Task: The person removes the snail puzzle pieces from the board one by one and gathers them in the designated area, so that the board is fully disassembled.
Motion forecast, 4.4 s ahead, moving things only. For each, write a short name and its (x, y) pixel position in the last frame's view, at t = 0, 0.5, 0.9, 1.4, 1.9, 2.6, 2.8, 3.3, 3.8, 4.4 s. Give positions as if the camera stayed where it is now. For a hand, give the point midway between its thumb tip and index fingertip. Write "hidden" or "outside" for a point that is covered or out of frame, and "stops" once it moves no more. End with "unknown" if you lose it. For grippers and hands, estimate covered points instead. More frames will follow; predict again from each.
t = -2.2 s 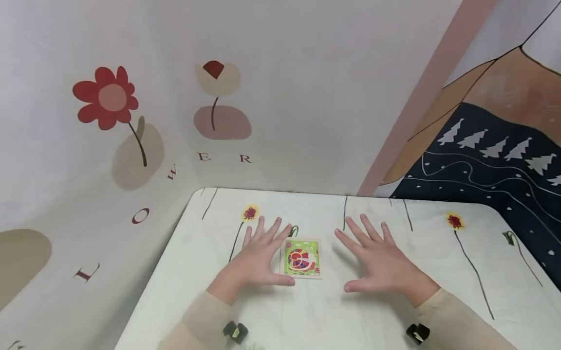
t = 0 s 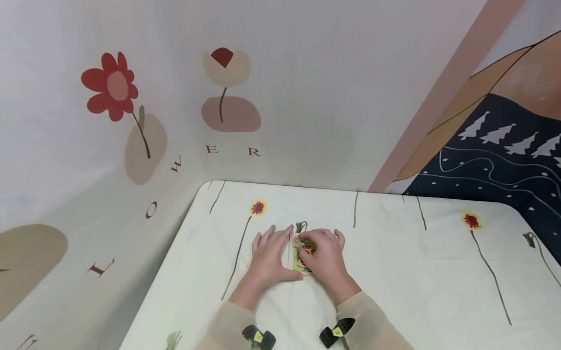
green puzzle corner piece with pink flower: (300, 241) (319, 240) (341, 242) (342, 242) hidden hidden hidden hidden hidden hidden
right hand: (291, 243) (312, 241) (334, 243) (336, 242) (317, 242) (304, 245) (304, 245) (302, 237) stops

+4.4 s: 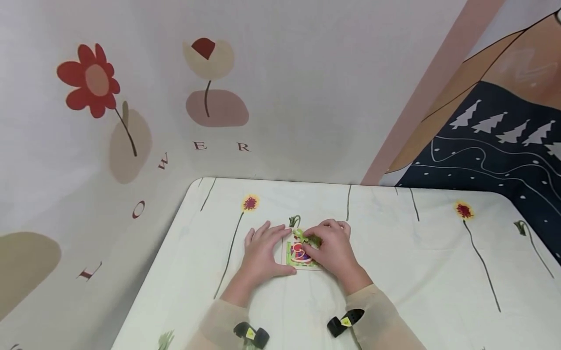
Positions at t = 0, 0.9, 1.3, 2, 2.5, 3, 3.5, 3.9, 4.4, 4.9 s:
green and white puzzle edge piece: (301, 234) (321, 232) (342, 234) (348, 236) (348, 235) hidden hidden hidden hidden hidden
right hand: (294, 242) (317, 236) (337, 238) (343, 238) (337, 235) (316, 237) (308, 240) stops

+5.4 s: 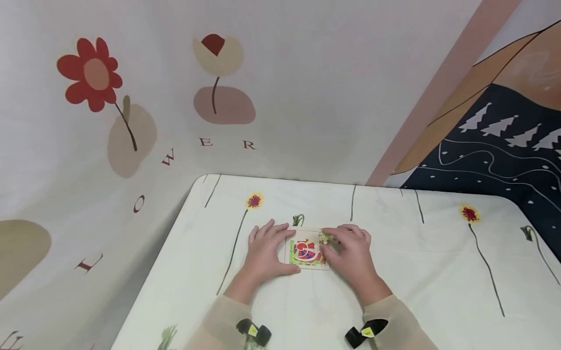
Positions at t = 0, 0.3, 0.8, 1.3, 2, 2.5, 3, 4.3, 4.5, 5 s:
light green puzzle corner piece: (326, 238) (346, 238) (366, 239) (371, 240) stops
right hand: (314, 240) (334, 238) (358, 241) (364, 243) (360, 241) (310, 246) (291, 245) stops

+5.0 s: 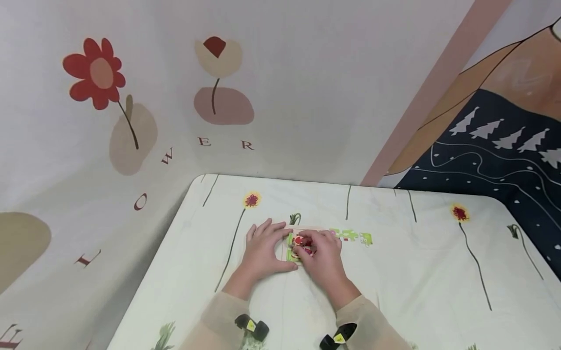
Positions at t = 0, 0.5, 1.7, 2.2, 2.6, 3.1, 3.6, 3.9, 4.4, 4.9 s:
red and green puzzle edge piece: (298, 240) (320, 241) (337, 246) (337, 246) hidden hidden hidden hidden hidden hidden
right hand: (288, 242) (312, 243) (331, 249) (329, 247) (308, 243) (296, 241) stops

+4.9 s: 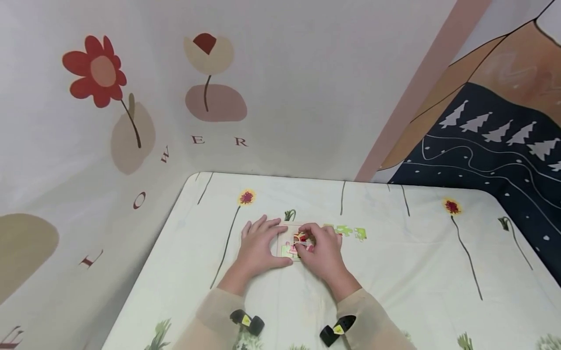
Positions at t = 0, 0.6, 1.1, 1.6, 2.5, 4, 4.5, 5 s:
red and purple puzzle center piece: (301, 239) (300, 240) (301, 238) (301, 239) (343, 240) hidden hidden hidden
right hand: (291, 238) (289, 239) (290, 239) (289, 240) (336, 243) (299, 238) stops

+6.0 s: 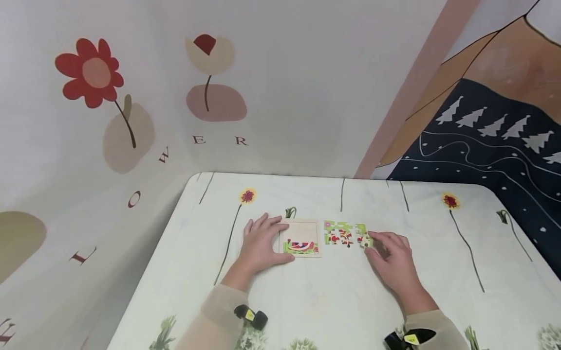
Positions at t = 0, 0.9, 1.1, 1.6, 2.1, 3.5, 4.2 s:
right hand: (359, 242) (358, 242) (352, 242) (357, 244) (336, 240) (294, 247) (283, 244)

